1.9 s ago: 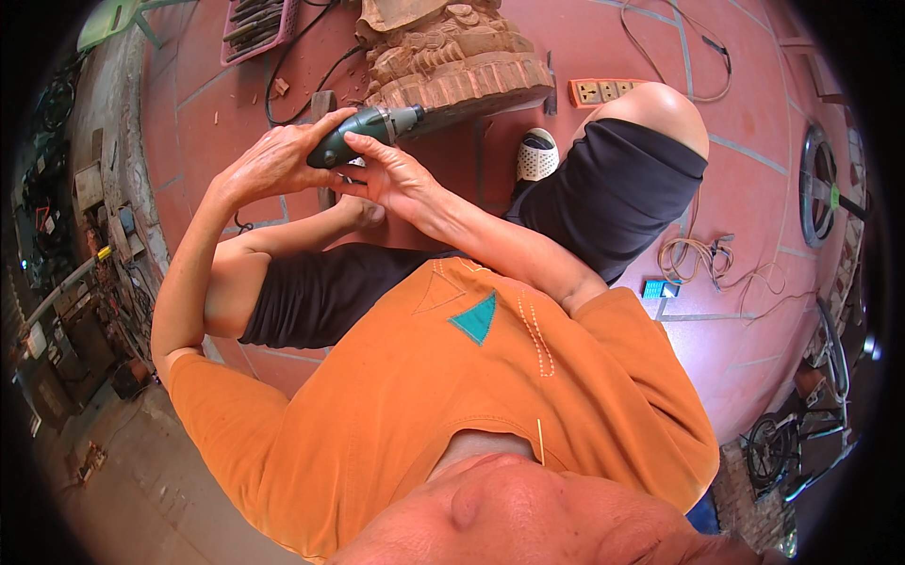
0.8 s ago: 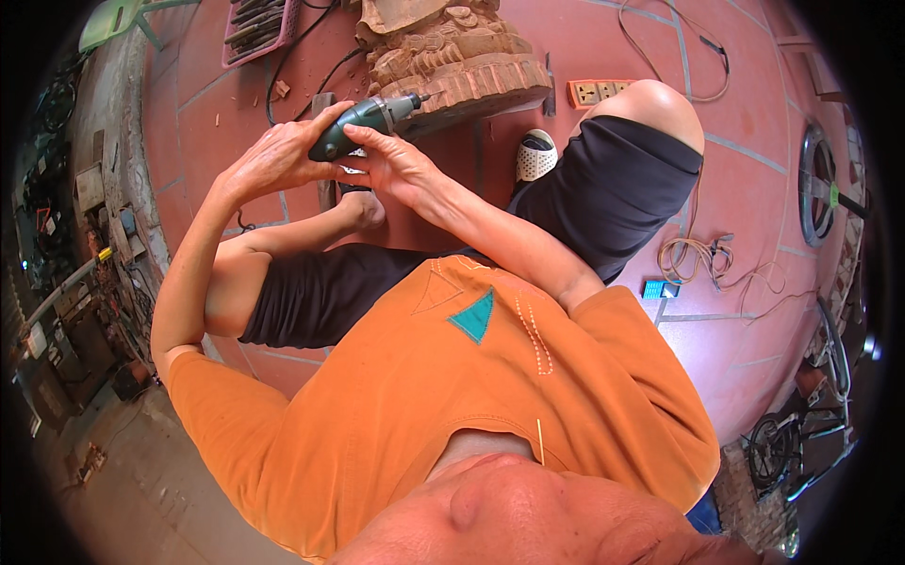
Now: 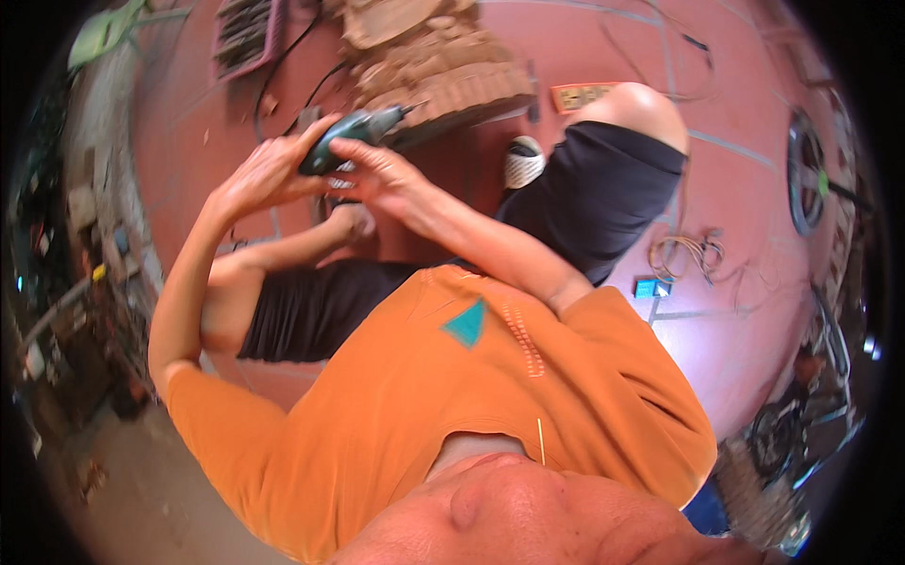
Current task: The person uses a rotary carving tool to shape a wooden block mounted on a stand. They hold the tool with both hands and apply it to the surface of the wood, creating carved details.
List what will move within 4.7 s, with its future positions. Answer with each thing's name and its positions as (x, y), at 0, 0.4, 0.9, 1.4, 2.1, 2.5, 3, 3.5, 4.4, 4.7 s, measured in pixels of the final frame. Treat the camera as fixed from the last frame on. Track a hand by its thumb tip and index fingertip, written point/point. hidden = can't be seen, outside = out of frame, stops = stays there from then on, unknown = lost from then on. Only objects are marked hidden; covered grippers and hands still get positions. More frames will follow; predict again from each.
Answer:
left hand: (327, 185)/(337, 117) (335, 185)/(339, 116) (335, 189)/(337, 119) (343, 194)/(341, 125) (340, 186)/(340, 117) (339, 182)/(341, 114) (339, 179)/(342, 113) (338, 181)/(347, 115) (345, 191)/(351, 122) (340, 180)/(346, 116)
right hand: (335, 149)/(328, 141) (331, 142)/(320, 143) (331, 141)/(317, 137) (340, 150)/(331, 142) (349, 140)/(335, 138) stops

